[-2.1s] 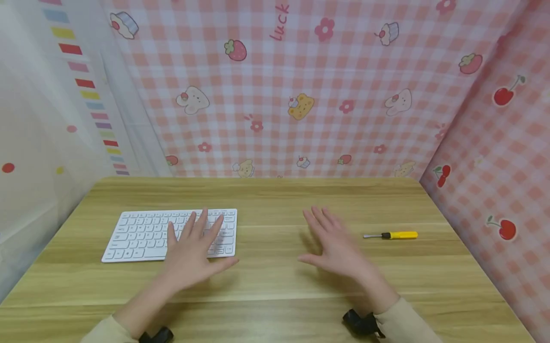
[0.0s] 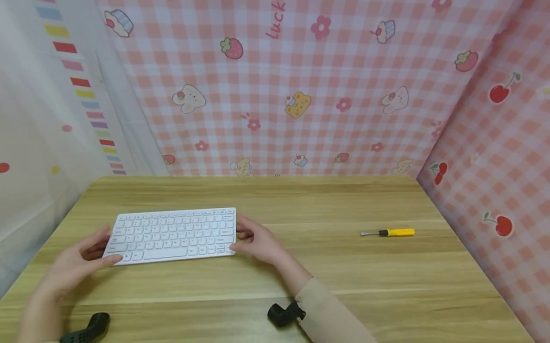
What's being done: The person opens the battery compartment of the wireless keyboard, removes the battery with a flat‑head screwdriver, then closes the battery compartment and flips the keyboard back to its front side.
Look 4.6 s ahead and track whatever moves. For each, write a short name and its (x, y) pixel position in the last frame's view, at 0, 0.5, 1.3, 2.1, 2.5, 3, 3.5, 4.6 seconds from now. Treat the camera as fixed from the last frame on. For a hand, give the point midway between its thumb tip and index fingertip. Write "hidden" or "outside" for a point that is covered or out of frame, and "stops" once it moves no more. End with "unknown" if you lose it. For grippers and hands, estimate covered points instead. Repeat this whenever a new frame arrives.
white wireless keyboard: (172, 235) (184, 238) (225, 231) (267, 232) (270, 236) stops
left hand: (122, 238) (132, 241) (171, 233) (209, 234) (213, 236) (215, 239) (216, 240) (288, 230)
right hand: (234, 226) (242, 227) (283, 223) (320, 225) (322, 228) (323, 230) stops

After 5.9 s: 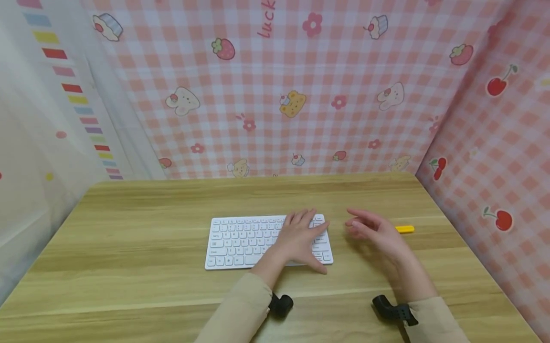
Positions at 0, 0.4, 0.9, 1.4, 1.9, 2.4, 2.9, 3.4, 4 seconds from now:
white wireless keyboard: (269, 241) (270, 241) (283, 228) (286, 219) (285, 217) (281, 211) (285, 210) (287, 217) (285, 233)
left hand: (325, 242) (326, 240) (336, 213) (328, 191) (303, 174) (273, 170) (259, 174) (243, 191) (236, 216)
right hand: (345, 214) (347, 213) (343, 210) (330, 214) (323, 219) (318, 222) (315, 226) (325, 223) (331, 220)

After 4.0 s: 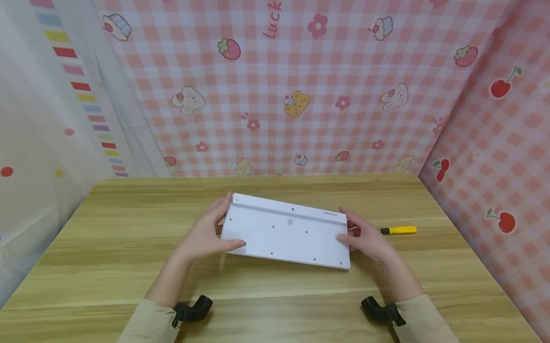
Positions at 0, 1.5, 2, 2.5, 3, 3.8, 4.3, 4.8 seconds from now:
white wireless keyboard: (288, 232) (274, 244) (275, 245) stops
small white battery cover: (332, 214) (311, 219) (312, 221) stops
left hand: (240, 214) (222, 235) (222, 236) (224, 237) (232, 220) (264, 220) (267, 224) (267, 225)
right hand: (334, 219) (319, 222) (318, 225) (318, 226) (320, 221) (308, 222) stops

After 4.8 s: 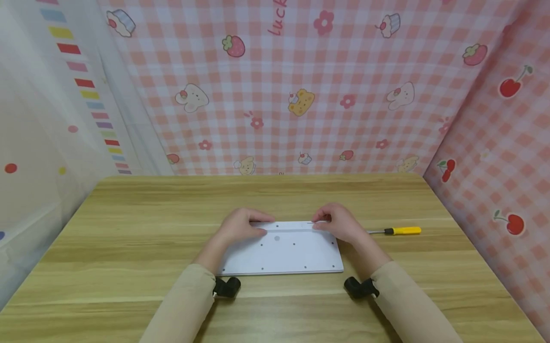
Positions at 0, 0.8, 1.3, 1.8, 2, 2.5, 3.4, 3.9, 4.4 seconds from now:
small white battery cover: (315, 224) (318, 220) (352, 208) stops
right hand: (311, 221) (315, 216) (346, 205) (348, 206) (347, 206) (350, 201) (384, 219) (388, 225) (387, 227)

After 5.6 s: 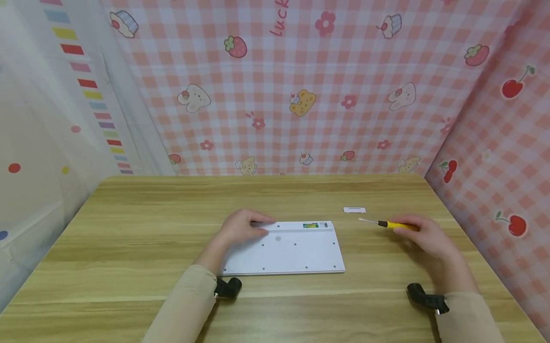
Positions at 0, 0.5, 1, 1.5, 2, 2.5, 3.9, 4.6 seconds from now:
yellow-handled screwdriver: (389, 225) (372, 215) (354, 212) (342, 211) (334, 210) (334, 210) (344, 214) (345, 213)
left hand: (271, 225) (271, 225) (271, 225) (271, 225) (272, 224) (297, 222) (307, 223) (307, 223)
right hand: (385, 222) (371, 209) (356, 204) (343, 202) (333, 202) (331, 203) (346, 205) (349, 204)

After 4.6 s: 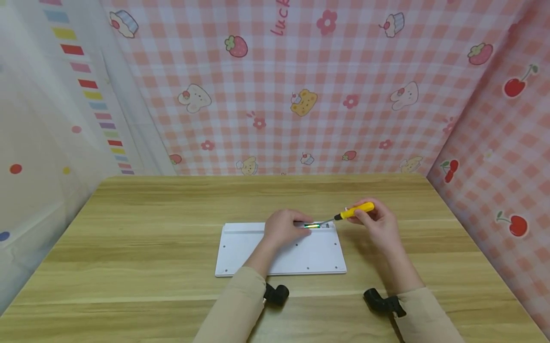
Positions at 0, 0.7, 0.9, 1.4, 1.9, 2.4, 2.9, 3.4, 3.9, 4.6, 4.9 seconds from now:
yellow-handled screwdriver: (347, 214) (354, 210) (366, 209) (398, 225) (396, 238) stops
left hand: (309, 223) (309, 223) (309, 223) (309, 223) (307, 223) (296, 223) (282, 224) stops
right hand: (351, 204) (359, 201) (370, 201) (398, 218) (398, 231) (395, 234) (394, 230) (356, 215) (320, 218) (310, 221) (309, 222)

